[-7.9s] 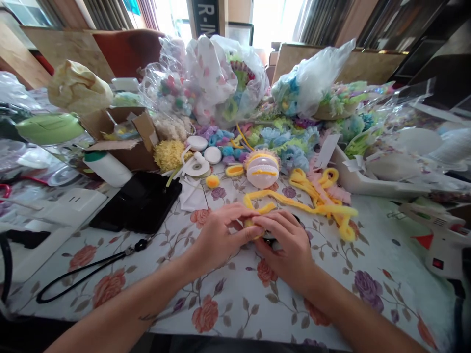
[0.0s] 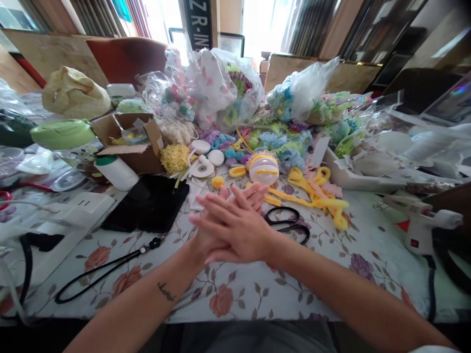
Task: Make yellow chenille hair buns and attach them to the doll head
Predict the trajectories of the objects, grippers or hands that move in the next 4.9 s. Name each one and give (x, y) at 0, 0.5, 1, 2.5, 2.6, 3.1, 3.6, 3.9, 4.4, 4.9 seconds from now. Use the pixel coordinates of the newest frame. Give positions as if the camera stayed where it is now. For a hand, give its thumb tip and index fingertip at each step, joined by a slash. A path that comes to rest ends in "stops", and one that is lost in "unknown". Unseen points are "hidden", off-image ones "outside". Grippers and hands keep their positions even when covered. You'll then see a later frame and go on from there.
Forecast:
yellow chenille pompom bun: hidden hidden hidden (272, 208) (269, 219) (285, 194) (256, 221) (276, 196) (266, 211) (269, 214)
black-handled scissors: (281, 225) (281, 225) (281, 225) (281, 225) (281, 225) (281, 225) (275, 225) (282, 207) (293, 204) (293, 204)
right hand: (200, 255)/(188, 212) (198, 234)/(197, 185) (254, 226)/(248, 187) (286, 214)/(281, 218) (281, 218)/(276, 223) (294, 198)/(292, 204) (268, 222)/(265, 227) (285, 200)/(281, 204) (278, 214)/(278, 221) (285, 222)/(282, 223)

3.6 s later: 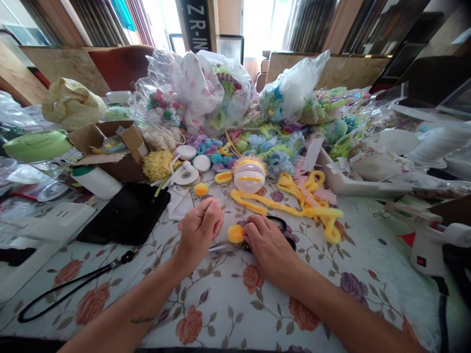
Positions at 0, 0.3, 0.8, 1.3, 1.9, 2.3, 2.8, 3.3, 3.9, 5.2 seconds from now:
yellow chenille pompom bun: (235, 233) (261, 204) (241, 225) (242, 229) (250, 225) (242, 230) (242, 227) (245, 229) (248, 229) (246, 235)
black-handled scissors: (261, 235) (269, 216) (276, 215) stops
left hand: (218, 202)/(215, 224) (212, 211)/(218, 220) (252, 236)/(257, 223) (252, 236)/(259, 222) (240, 219)/(243, 215) (253, 236)/(256, 219) (252, 230)/(253, 216) (246, 230)/(251, 224) (247, 228)/(251, 224) (247, 234)/(247, 228)
right hand: (248, 235)/(246, 240) (270, 209)/(266, 214) (253, 228)/(254, 236) (260, 239)/(254, 241) (265, 230)/(261, 233) (257, 230)/(254, 235) (255, 228)/(252, 230) (255, 230)/(246, 232) (255, 231)/(247, 228) (253, 235)/(247, 241)

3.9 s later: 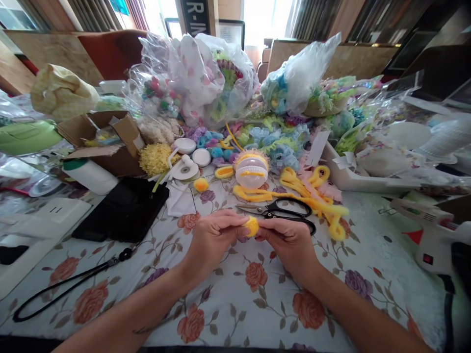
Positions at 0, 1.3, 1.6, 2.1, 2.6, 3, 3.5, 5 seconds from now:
yellow chenille pompom bun: (251, 227) (248, 233) (259, 215) (254, 228) (250, 222) (253, 229) (249, 223) (249, 232)
left hand: (249, 226)/(254, 222) (250, 232)/(249, 226) (240, 212)/(241, 203) (251, 228)/(257, 222) (249, 222)/(253, 208) (251, 227)/(256, 222) (250, 220)/(253, 209) (256, 239)/(252, 231)
right hand: (258, 228)/(249, 226) (256, 232)/(249, 239) (263, 219)/(258, 217) (253, 232)/(252, 234) (255, 227)/(256, 236) (253, 231)/(250, 228) (257, 223)/(253, 223) (253, 233)/(252, 234)

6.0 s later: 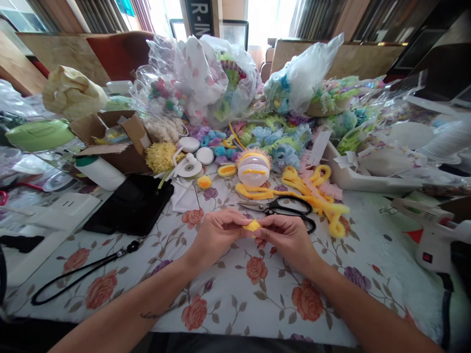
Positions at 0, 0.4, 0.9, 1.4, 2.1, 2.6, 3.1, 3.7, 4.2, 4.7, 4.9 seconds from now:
yellow chenille pompom bun: (252, 227) (251, 219) (253, 222) (249, 218) (254, 210) (244, 224) (247, 237) (248, 236) (247, 225) (267, 202) (260, 210)
left hand: (254, 231)/(255, 225) (254, 220)/(254, 209) (255, 228)/(252, 218) (254, 224)/(253, 214) (257, 228)/(250, 196) (254, 226)/(256, 220) (258, 240)/(270, 212) (260, 238)/(267, 215) (243, 229)/(259, 199) (213, 189)/(217, 182) (163, 171)/(173, 166)
right hand: (254, 230)/(253, 230) (267, 226)/(253, 219) (259, 224)/(254, 219) (256, 226)/(256, 220) (264, 216)/(259, 211) (260, 220)/(259, 224) (257, 225)/(254, 229) (267, 222)/(261, 225) (265, 220)/(260, 223) (279, 202)/(278, 206) (271, 210)/(270, 214)

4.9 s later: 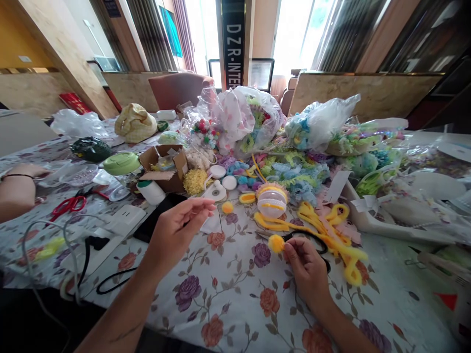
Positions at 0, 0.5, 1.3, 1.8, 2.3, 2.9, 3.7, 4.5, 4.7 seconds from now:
yellow chenille pompom bun: (276, 243) (278, 236) (291, 242) (300, 245) (295, 249) (300, 250) (299, 249) (236, 197) (234, 197)
black-handled scissors: (297, 242) (297, 242) (309, 235) (324, 244) stops
white doll head with yellow trim: (272, 201) (272, 201) (272, 201) (272, 201) (273, 199) (254, 199) (225, 190) (200, 185) (200, 186)
long yellow chenille stem: (309, 231) (309, 231) (312, 223) stops
left hand: (208, 209)/(213, 203) (228, 208)/(232, 207) (230, 206)/(232, 196) (264, 196)/(262, 200) (282, 195)/(276, 204) (257, 211)/(255, 191) (212, 190)/(218, 182) (182, 187)/(196, 178) (181, 186)/(195, 178)
right hand: (286, 245)/(285, 249) (280, 254)/(275, 237) (303, 238)/(310, 217) (304, 236)/(299, 241) (297, 238)/(292, 243) (299, 236)/(293, 238) (296, 233)/(291, 237) (233, 189)/(232, 195) (238, 185)/(236, 189)

